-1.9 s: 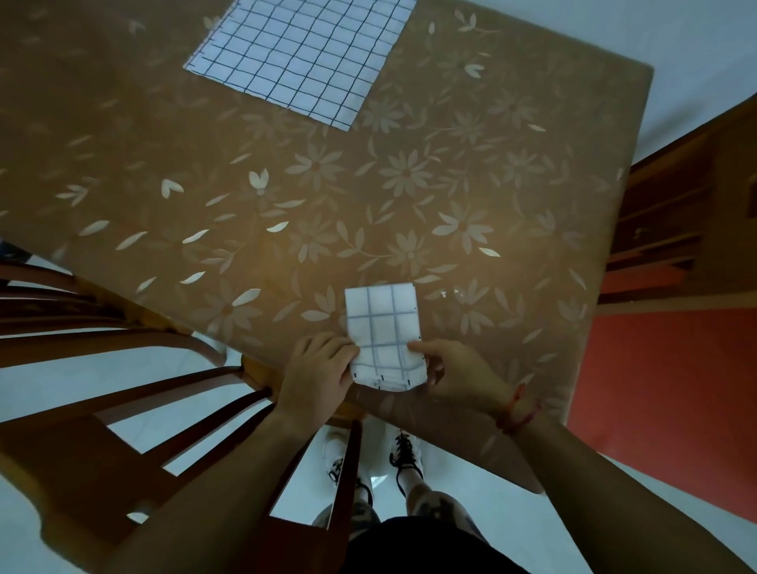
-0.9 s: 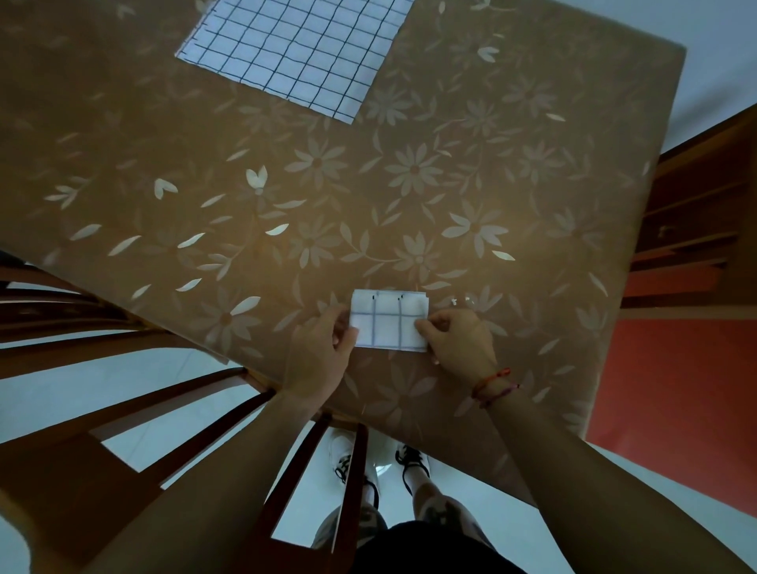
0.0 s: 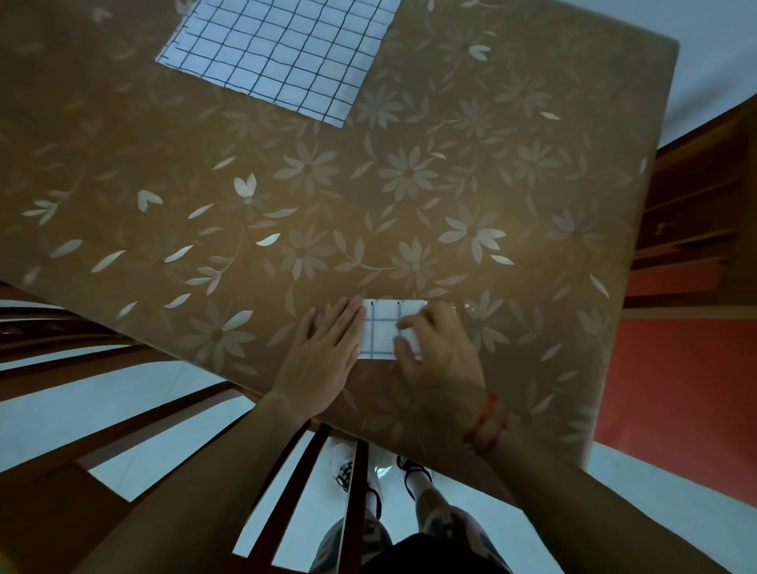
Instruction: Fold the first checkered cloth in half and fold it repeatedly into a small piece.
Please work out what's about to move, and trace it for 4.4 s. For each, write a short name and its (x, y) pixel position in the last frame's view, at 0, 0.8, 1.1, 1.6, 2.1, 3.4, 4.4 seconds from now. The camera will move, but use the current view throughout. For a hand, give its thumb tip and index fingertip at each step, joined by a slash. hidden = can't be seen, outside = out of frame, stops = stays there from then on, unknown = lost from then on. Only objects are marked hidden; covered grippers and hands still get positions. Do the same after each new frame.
small folded white checkered cloth: (390, 329) (389, 330) (390, 330) (393, 331) (439, 290) (516, 226) (512, 227)
left hand: (355, 343)/(358, 307) (358, 347)/(358, 309) (364, 341)/(366, 302) (365, 317)/(365, 314) (412, 277)/(408, 261) (481, 213)/(482, 207) (476, 208)/(471, 208)
right hand: (401, 331)/(405, 325) (384, 359)/(417, 312) (386, 353)/(418, 317) (404, 328)/(415, 271) (478, 299)/(482, 292) (543, 233)/(550, 232) (549, 228)/(555, 228)

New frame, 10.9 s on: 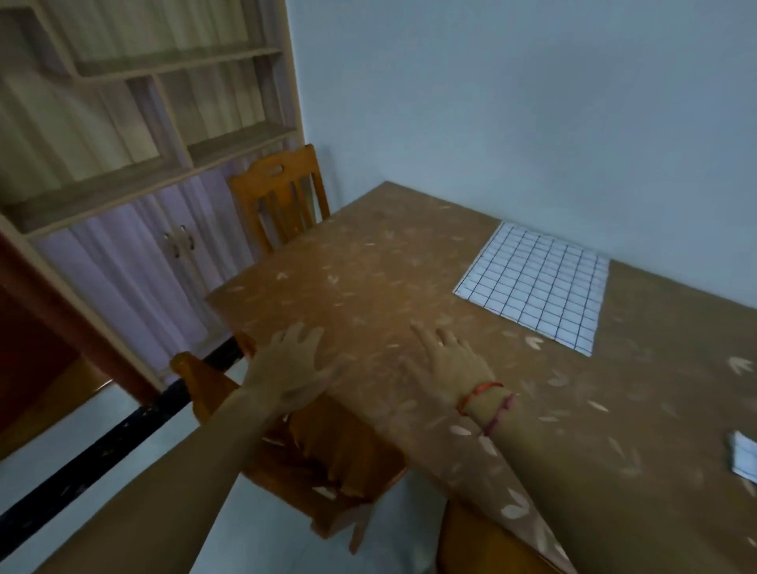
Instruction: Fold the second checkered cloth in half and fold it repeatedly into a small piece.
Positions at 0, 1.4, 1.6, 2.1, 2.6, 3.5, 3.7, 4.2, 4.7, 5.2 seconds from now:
white checkered cloth: (538, 282) (538, 282) (538, 282) (532, 282) (531, 280) (520, 280) (510, 280) (490, 305) (463, 336) (437, 376)
left hand: (351, 352)/(322, 319) (479, 292)/(472, 278) (492, 299)/(486, 279) (500, 305)/(491, 281) (494, 292)/(488, 297) (489, 276)/(482, 281) (475, 273)/(469, 277) (422, 303)/(424, 305) (376, 326)/(378, 326) (363, 331)/(358, 331)
right hand: (402, 354)/(416, 322) (521, 316)/(542, 306) (532, 319)/(555, 311) (529, 320)/(555, 311) (517, 320)/(549, 311) (527, 320)/(530, 314) (549, 338)/(544, 339) (538, 350)/(538, 350) (507, 403)/(512, 403) (504, 414)/(504, 410)

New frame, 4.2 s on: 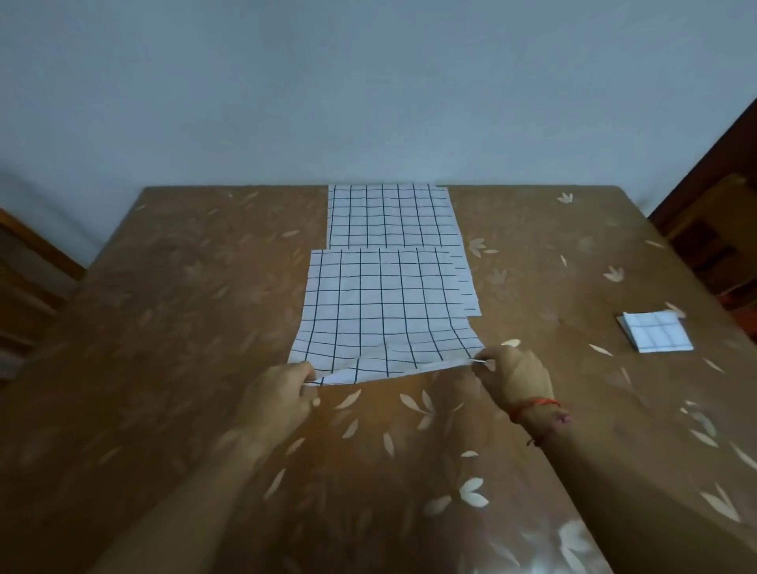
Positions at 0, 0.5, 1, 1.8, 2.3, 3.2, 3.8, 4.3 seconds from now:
white checkered cloth: (383, 316) (376, 405) (373, 493) (385, 483) (385, 479) (382, 481) (381, 490) (379, 499)
left hand: (307, 382)/(312, 385) (260, 483)/(263, 483) (243, 511)/(234, 521) (300, 416)/(294, 405) (302, 452)/(301, 425) (377, 553)/(379, 507) outside/(349, 562) outside/(267, 563)
right hand: (475, 361)/(472, 357) (486, 462)/(491, 459) (493, 484)/(488, 475) (485, 465)/(493, 468) (480, 461)/(489, 457) (425, 519)/(430, 467) outside/(394, 571) outside/(490, 548)

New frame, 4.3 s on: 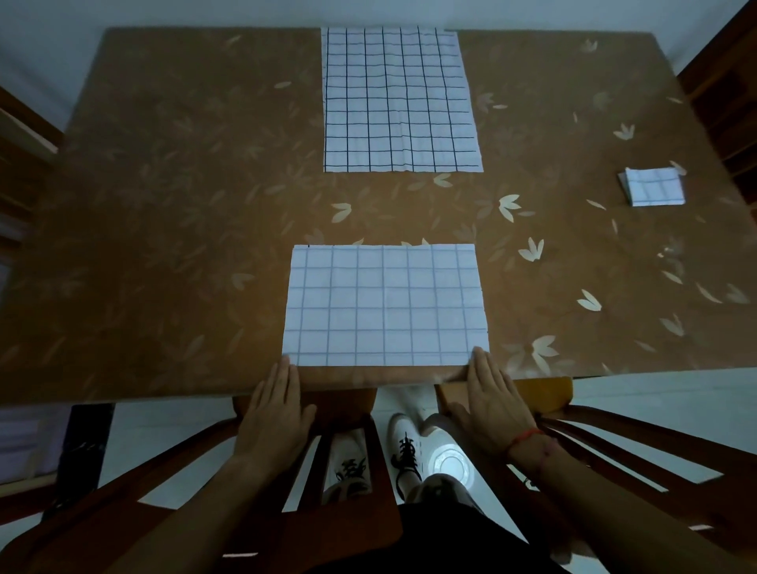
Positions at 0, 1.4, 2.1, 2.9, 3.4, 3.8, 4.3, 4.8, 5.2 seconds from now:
white checkered cloth: (384, 304) (387, 300) (388, 308) (382, 301) (378, 296) (369, 287) stops
left hand: (314, 401)/(291, 361) (374, 380)/(364, 347) (396, 368)/(411, 324) unknown
right hand: (449, 397)/(474, 350) (465, 313)/(473, 315) (492, 311)/(486, 306) unknown

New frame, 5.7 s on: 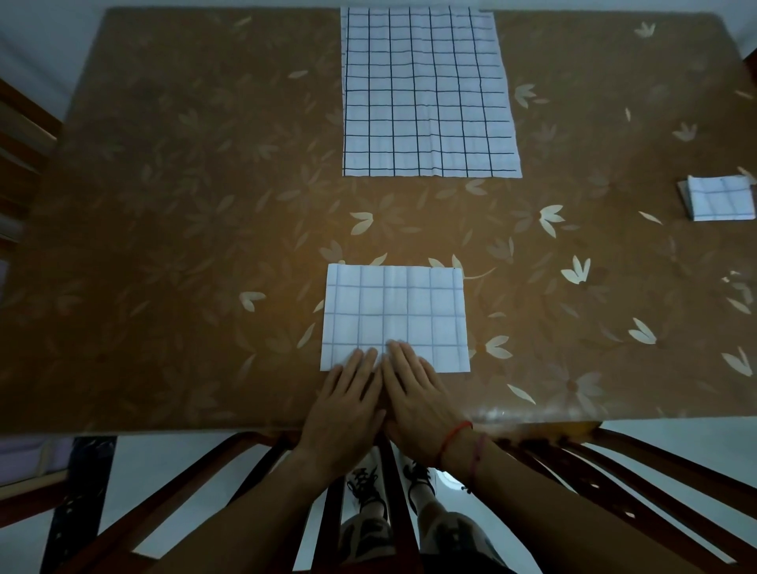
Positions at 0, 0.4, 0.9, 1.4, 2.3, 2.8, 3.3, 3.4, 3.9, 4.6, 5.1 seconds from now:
white checkered cloth: (395, 317) (395, 319) (394, 319) (395, 319) (420, 313) (420, 335) (414, 357) (414, 356) (418, 334) (410, 325) (410, 322)
left hand: (380, 404)/(377, 365) (357, 404)/(341, 362) (348, 407)/(329, 364) (347, 405)/(330, 363) (402, 389)/(397, 349) (378, 384)/(392, 346) (364, 406)/(369, 370) (362, 402)/(365, 370) (362, 349)/(358, 355) (365, 342)/(368, 319) (364, 344)/(357, 313)
right hand: (378, 407)/(388, 359) (384, 418)/(407, 365) (439, 407)/(455, 365) (472, 363)/(482, 366) (457, 356)/(460, 360) (473, 400)/(484, 373) (475, 401)/(462, 387) (474, 389)/(462, 381) (460, 348)/(461, 340) (449, 318)/(462, 330) (377, 381)/(387, 335)

